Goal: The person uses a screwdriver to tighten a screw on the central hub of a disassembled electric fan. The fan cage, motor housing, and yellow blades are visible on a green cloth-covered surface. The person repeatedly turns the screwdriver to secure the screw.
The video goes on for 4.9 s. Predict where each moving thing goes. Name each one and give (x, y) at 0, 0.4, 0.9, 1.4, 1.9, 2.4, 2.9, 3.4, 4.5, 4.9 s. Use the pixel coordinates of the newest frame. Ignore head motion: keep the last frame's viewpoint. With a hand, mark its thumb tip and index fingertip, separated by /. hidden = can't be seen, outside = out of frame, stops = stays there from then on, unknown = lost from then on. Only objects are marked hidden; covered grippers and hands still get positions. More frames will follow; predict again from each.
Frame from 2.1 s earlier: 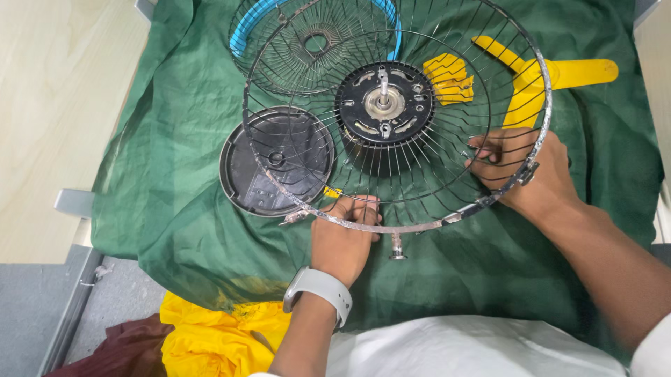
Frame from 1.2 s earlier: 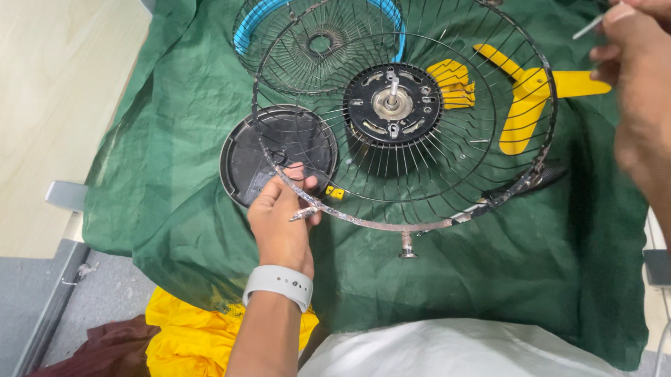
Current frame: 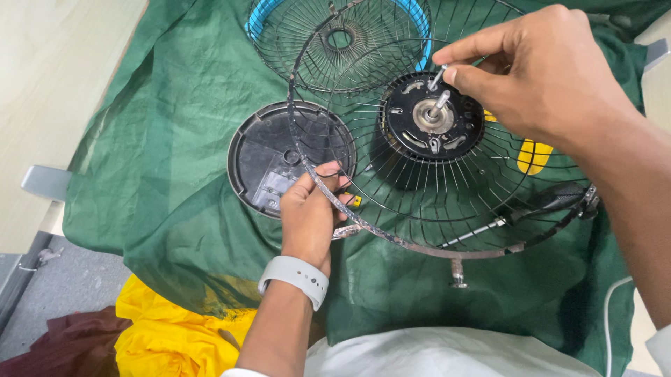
long silver screw: (437, 78) (434, 75) (461, 40) (443, 58) (436, 67) (435, 69) (439, 67) (450, 45) (420, 63) (430, 64)
left hand: (333, 171)/(339, 167) (332, 173)/(340, 167) (331, 176)/(340, 167) (332, 177)/(340, 168) (332, 176)/(340, 168) (332, 176)/(340, 167) (330, 177)/(336, 169) (220, 103)/(212, 87) (414, 63)/(414, 62) (426, 74)/(419, 60)
right hand: (455, 74)/(452, 55) (449, 77)/(441, 56) (467, 26)/(461, 16) (456, 60)/(460, 45) (448, 56)/(442, 34) (449, 59)/(443, 33) (453, 52)/(451, 16) (470, 39)/(465, 38) (503, 44)/(497, 26) (505, 45)/(499, 29)

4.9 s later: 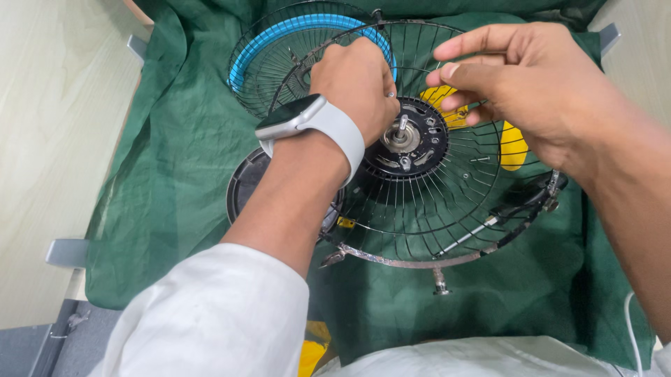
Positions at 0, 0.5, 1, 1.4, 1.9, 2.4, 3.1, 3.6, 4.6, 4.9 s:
black-handled screwdriver: (501, 215) (501, 215) (501, 215) (501, 215) (507, 205) (652, 100) outside outside outside outside
left hand: (390, 105)/(382, 94) (391, 106)/(391, 100) (395, 110)/(391, 101) (391, 112)/(390, 102) (392, 113)/(391, 105) (398, 113)/(393, 106) (393, 110)/(389, 106) (392, 110)/(385, 111) (388, 112)/(388, 102) (390, 111)/(389, 103)
right hand: (450, 74)/(444, 61) (491, 48)/(489, 34) (585, 84)/(590, 70) (520, 159)/(593, 146) (506, 170)/(562, 159) (647, 17)/outside outside outside outside outside

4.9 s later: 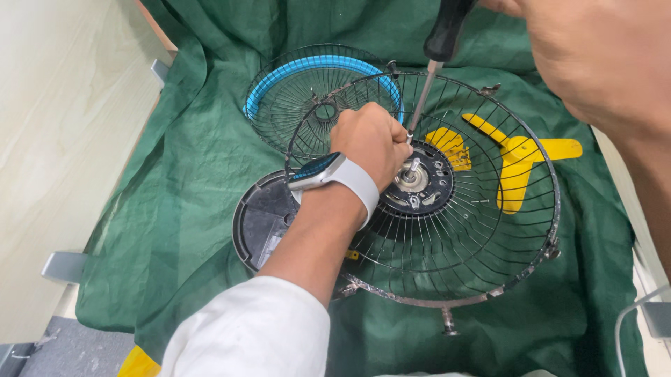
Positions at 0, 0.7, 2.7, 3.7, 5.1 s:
long silver screw: (409, 140) (419, 150) (410, 137) stops
black-handled screwdriver: (440, 46) (456, 64) hidden (457, 47) hidden
right hand: (502, 7)/outside (502, 19)/(487, 22) unknown

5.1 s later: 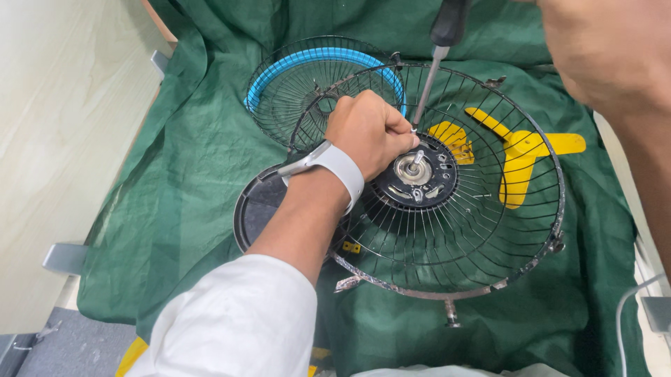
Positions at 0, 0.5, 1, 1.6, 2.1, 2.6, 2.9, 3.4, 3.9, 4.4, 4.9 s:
left hand: (416, 141)/(408, 132) (414, 143)/(409, 133) (414, 144)/(408, 134) (415, 146)/(409, 136) (412, 144)/(407, 132) (411, 147)/(408, 122) (408, 145)/(402, 107) (406, 142)/(401, 108) (406, 143)/(403, 116) (412, 146)/(406, 137) (412, 143)/(407, 135)

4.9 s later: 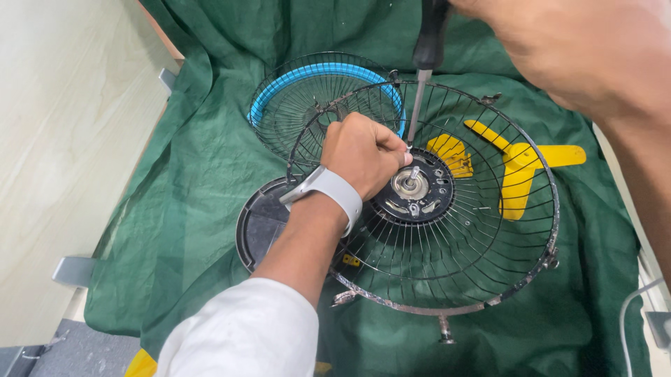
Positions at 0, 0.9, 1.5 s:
left hand: (407, 155)/(402, 147) (411, 165)/(401, 143) (409, 173)/(400, 135)

